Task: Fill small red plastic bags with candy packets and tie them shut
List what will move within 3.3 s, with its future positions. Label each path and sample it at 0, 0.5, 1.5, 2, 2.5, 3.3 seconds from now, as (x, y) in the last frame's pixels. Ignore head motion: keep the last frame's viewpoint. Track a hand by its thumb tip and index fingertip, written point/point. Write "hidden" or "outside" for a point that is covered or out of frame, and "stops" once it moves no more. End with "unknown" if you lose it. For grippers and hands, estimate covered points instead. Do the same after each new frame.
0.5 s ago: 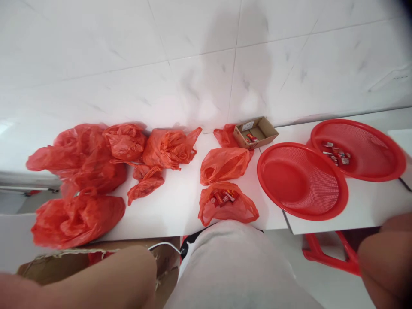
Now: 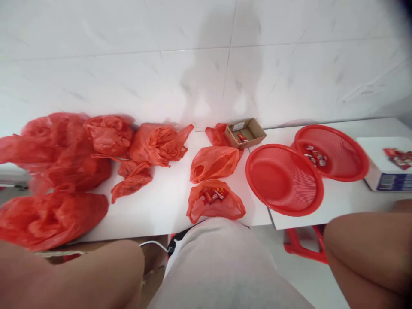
small red plastic bag: (214, 202) (214, 202) (208, 209) (204, 210) (208, 216) (203, 210)

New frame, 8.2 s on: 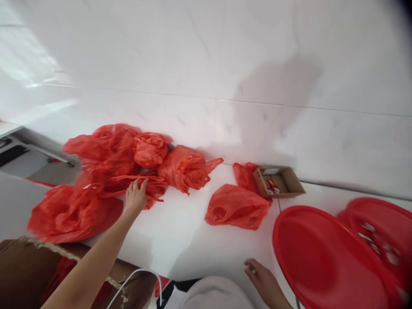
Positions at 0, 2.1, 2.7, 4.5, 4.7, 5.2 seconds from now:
small red plastic bag: (135, 185) (144, 187) stops
small red plastic bag: hidden hidden hidden hidden (216, 255) (337, 283)
red plastic bag holding spare bags: (237, 207) (237, 207) (237, 207) hidden (226, 222) (227, 200)
round red plastic basket: (380, 240) (273, 273) (310, 262) (329, 269) stops
left hand: (144, 193)/(148, 180) (210, 225)/(212, 215) (210, 225)/(211, 211) (203, 239)/(196, 224) (210, 228)/(211, 227) (209, 191)/(209, 191)
right hand: (247, 269)/(244, 268) outside outside unknown

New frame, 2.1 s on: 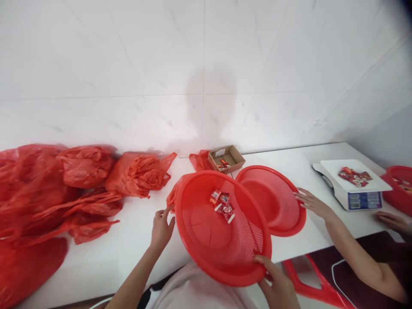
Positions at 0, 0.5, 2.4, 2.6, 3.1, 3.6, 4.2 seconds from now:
small red plastic bag: hidden hidden hidden (180, 238) (238, 206) (198, 219) (199, 245)
red plastic bag holding spare bags: (175, 194) (175, 194) hidden (187, 207) (185, 188) (187, 184) (187, 184)
round red plastic basket: (222, 227) (251, 209) (261, 206) stops
left hand: (172, 217)/(173, 207) (173, 216)/(171, 204) (166, 230)/(160, 222) (171, 219)/(176, 218) (164, 187)/(166, 187) (193, 244)/(191, 226) (173, 241)/(185, 234)
right hand: (257, 271)/(253, 259) (261, 247)/(263, 241) unknown

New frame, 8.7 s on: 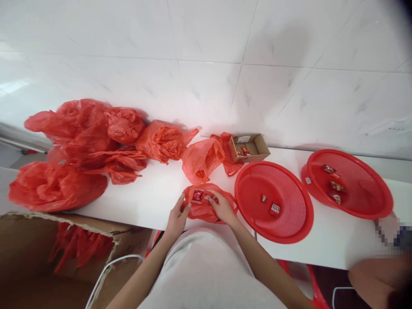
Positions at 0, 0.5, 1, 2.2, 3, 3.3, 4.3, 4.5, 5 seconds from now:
small red plastic bag: (207, 203) (208, 205) (210, 204) (199, 208) (197, 215) (194, 237) (188, 224) stops
left hand: (190, 205)/(185, 191) (190, 203)/(183, 190) (192, 201)/(186, 188) (170, 208)/(169, 212) (163, 214)/(166, 207) (203, 246)/(206, 233) (188, 208)/(190, 217) (188, 205)/(191, 212) (184, 213)/(192, 218)
right hand: (212, 198)/(208, 191) (241, 184)/(237, 182) unknown

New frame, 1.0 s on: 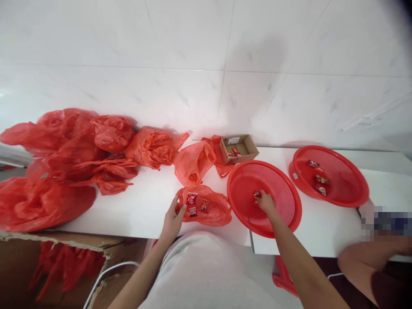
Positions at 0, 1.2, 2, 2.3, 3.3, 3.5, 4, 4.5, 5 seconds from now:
small red plastic bag: (203, 207) (193, 212) (188, 218) (185, 239) (180, 227) (179, 226) (182, 225) (183, 226) (189, 207)
left hand: (186, 205)/(180, 193) (163, 214)/(163, 218) (154, 220)/(158, 212) (196, 248)/(199, 235) (179, 211)/(182, 220) (178, 208)/(182, 215) (176, 217)/(184, 221) (174, 215)/(187, 205) (148, 222)/(156, 231)

